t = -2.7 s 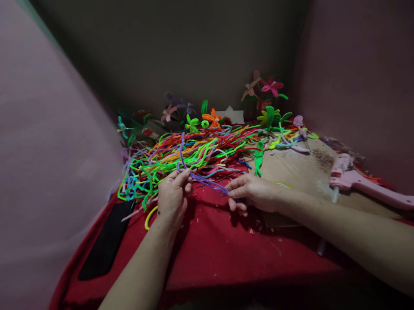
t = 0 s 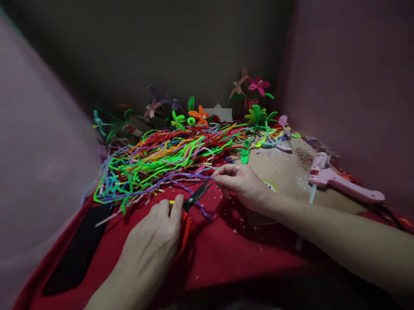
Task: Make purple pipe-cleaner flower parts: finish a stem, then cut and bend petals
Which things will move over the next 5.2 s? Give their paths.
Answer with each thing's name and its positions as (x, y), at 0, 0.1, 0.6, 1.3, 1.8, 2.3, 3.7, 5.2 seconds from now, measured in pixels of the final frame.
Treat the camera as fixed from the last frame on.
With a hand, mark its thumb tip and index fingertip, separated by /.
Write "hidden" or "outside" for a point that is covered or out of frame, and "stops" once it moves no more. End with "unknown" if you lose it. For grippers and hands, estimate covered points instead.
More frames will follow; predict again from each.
scissors with red and yellow handles: (186, 208) (186, 208) (188, 205) (196, 199) (198, 203) (200, 202) (196, 207) (189, 208)
purple pipe cleaner: (173, 176) (172, 175) (169, 170) (180, 157) (177, 160) (178, 161) (184, 180) (188, 182)
left hand: (163, 220)/(180, 198) (163, 220)/(180, 198) (165, 218)/(179, 197) (177, 211)/(186, 191) (182, 215)/(189, 201) (183, 214)/(188, 202) (177, 218)/(185, 210) (161, 225)/(180, 203)

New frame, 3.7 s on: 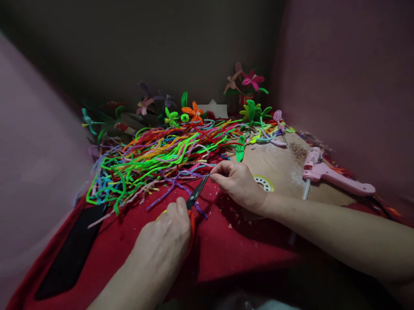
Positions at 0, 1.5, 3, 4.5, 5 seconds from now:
scissors with red and yellow handles: (190, 205) (183, 206) (182, 207) (182, 216) (180, 212)
purple pipe cleaner: (177, 178) (181, 180) (172, 192) (180, 167) (171, 173)
left hand: (171, 217)/(180, 208) (154, 224)/(175, 201) (156, 220)/(173, 198) (165, 226)/(177, 210) (168, 166)/(174, 166)
right hand: (213, 175)/(211, 178) (210, 181)/(211, 182) (210, 189)/(211, 186) (211, 174)/(214, 172) (205, 182)/(210, 184)

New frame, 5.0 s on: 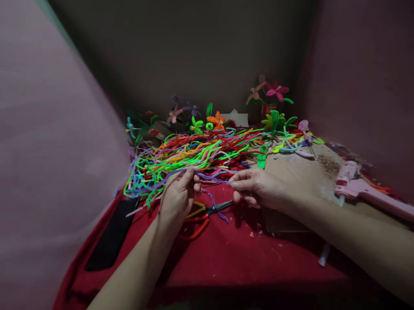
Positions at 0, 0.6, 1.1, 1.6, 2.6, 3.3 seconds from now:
scissors with red and yellow handles: (206, 212) (206, 212) (206, 212) (208, 210) (200, 204) (203, 203)
purple pipe cleaner: (199, 175) (194, 173) (219, 184) (230, 179) (233, 180) (232, 183)
left hand: (198, 168)/(202, 169) (201, 173)/(199, 176) (219, 177)/(213, 180) (205, 214)/(201, 213) (182, 214)/(193, 198) (183, 213)/(195, 197)
right hand: (230, 186)/(234, 189) (227, 199)/(224, 194) (226, 186)/(229, 195) (232, 183)/(235, 185) (233, 183)/(231, 183) (232, 187)/(228, 187)

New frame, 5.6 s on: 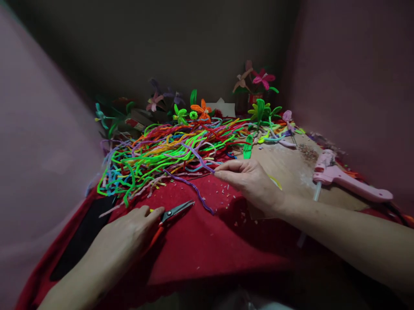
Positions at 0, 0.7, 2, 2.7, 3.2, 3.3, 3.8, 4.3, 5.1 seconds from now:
scissors with red and yellow handles: (162, 219) (198, 202) (179, 210) (179, 210) (179, 210) (179, 210) (188, 208) (183, 207) (183, 200)
purple pipe cleaner: (206, 165) (204, 162) (178, 170) (242, 222) (257, 228) (255, 230) (260, 228) (270, 223) (281, 229)
left hand: (149, 223)/(165, 213) (197, 199)/(198, 183) (146, 160)/(146, 161) (187, 174)/(182, 180) (205, 177)/(203, 191) (206, 176)/(204, 193) (186, 198)/(183, 197) (174, 214)/(180, 205) (167, 214)/(178, 192)
right hand: (218, 174)/(213, 179) (212, 176)/(213, 183) (217, 180)/(219, 188) (209, 187)/(203, 185) (209, 196)/(208, 195) (207, 196)/(208, 196) (209, 188)/(212, 191) (215, 174)/(218, 174) (213, 178)/(215, 178)

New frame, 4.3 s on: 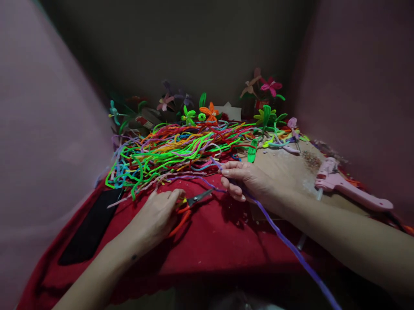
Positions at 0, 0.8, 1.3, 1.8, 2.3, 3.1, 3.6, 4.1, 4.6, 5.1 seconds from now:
scissors with red and yellow handles: (188, 203) (189, 196) (191, 196) (193, 202) (194, 203) (175, 197) (178, 211) (181, 225) (205, 209) (202, 210)
purple pipe cleaner: (272, 222) (282, 228) (276, 230) (286, 231) (286, 231) (284, 229) (259, 226) (258, 226) (260, 225) (194, 175)
left hand: (178, 209)/(184, 201) (173, 209)/(184, 188) (173, 209)/(186, 189) (178, 212)/(187, 197) (178, 212)/(188, 196) (165, 210)/(174, 191) unknown
right hand: (221, 173)/(224, 173) (220, 176)/(221, 176) (220, 180)/(221, 178) (219, 182)/(223, 181) (219, 185)/(224, 186) (218, 180)/(220, 182) (221, 169)/(227, 172) (222, 171)/(226, 173) (219, 175)/(221, 174) (216, 187)/(213, 192)

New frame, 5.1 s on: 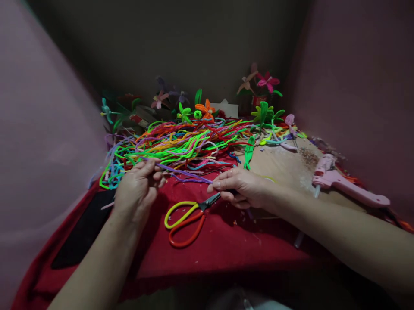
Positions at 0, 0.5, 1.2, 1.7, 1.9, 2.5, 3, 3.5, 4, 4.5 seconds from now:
purple pipe cleaner: (189, 175) (181, 178) (179, 180) (188, 188) (192, 183) (201, 184) (199, 184) (186, 172) (178, 175) (178, 175)
purple pipe cleaner: (193, 180) (193, 180) (193, 180) (193, 180) (193, 180) (195, 191) (195, 188) (185, 194) (177, 183) (175, 203)
left hand: (159, 160)/(157, 163) (147, 167)/(149, 167) (141, 172)/(135, 168) (161, 177)/(163, 178) (168, 180)/(170, 174) (187, 187)/(186, 194) (183, 197)/(176, 206) (175, 178)/(179, 171) (162, 178)/(165, 177) (165, 187)/(168, 184)
right hand: (212, 187)/(209, 191) (212, 188)/(214, 193) (212, 184)/(211, 191) (218, 189)/(221, 192) (219, 185)/(223, 191) (215, 192)/(221, 198) (223, 180)/(229, 186) (222, 186)/(232, 187) (212, 197)/(225, 200) (224, 192)/(256, 220)

